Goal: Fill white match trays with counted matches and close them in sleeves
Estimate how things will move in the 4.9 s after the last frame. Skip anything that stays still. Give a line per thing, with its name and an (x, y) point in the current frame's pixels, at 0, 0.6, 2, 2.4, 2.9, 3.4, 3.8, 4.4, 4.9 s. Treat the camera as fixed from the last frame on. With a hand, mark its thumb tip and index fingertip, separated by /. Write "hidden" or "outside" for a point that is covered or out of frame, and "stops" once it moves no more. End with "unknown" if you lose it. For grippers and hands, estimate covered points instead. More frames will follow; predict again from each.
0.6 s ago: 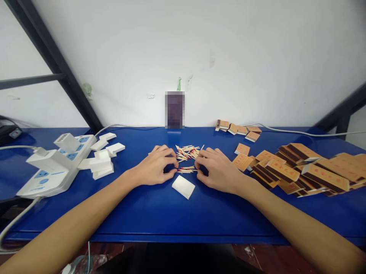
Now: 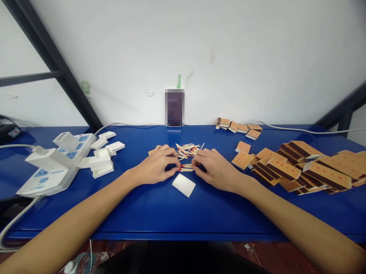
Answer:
left hand: (179, 169)/(180, 170) (179, 169)/(181, 168) (181, 183)/(180, 176) (170, 175)/(182, 178) (115, 224)/(137, 204) unknown
right hand: (195, 165)/(196, 170) (193, 166)/(190, 169) (190, 170)/(191, 171) (191, 169)/(192, 171) (191, 170)/(191, 171) (188, 171)/(188, 173) (192, 165)/(190, 167) (190, 168)/(190, 170) (189, 173)/(185, 177)

